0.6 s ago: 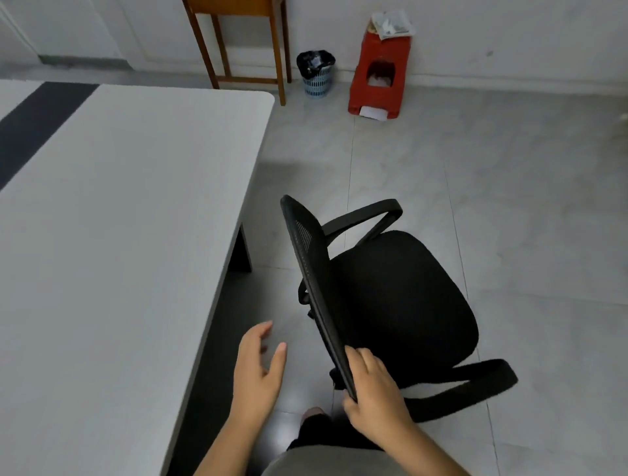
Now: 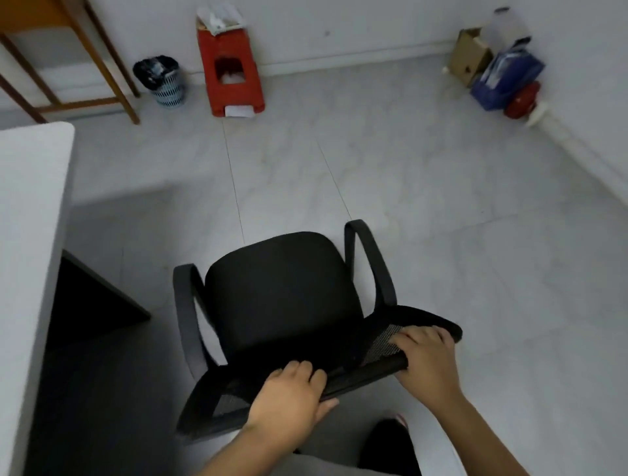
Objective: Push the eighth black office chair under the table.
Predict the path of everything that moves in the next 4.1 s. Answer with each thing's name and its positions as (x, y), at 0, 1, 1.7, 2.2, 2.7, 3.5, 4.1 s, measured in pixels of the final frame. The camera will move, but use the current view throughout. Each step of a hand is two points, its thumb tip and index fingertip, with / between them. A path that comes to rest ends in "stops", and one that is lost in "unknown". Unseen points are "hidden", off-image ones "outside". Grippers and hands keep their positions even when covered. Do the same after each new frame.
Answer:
black office chair: (294, 339) (369, 262) (379, 212) (350, 231) (261, 296) (75, 311) (38, 319)
left hand: (335, 405)/(311, 401) (419, 237)/(401, 243) (424, 222)/(416, 258) (387, 242)/(387, 276) (298, 311)/(296, 342) (59, 347)/(69, 378) (3, 365)/(10, 398)
right hand: (393, 370)/(388, 353) (418, 225)/(410, 204) (398, 190)/(387, 178) (350, 198)/(338, 187) (276, 245)/(269, 227) (83, 265)/(100, 241) (36, 275)/(64, 255)

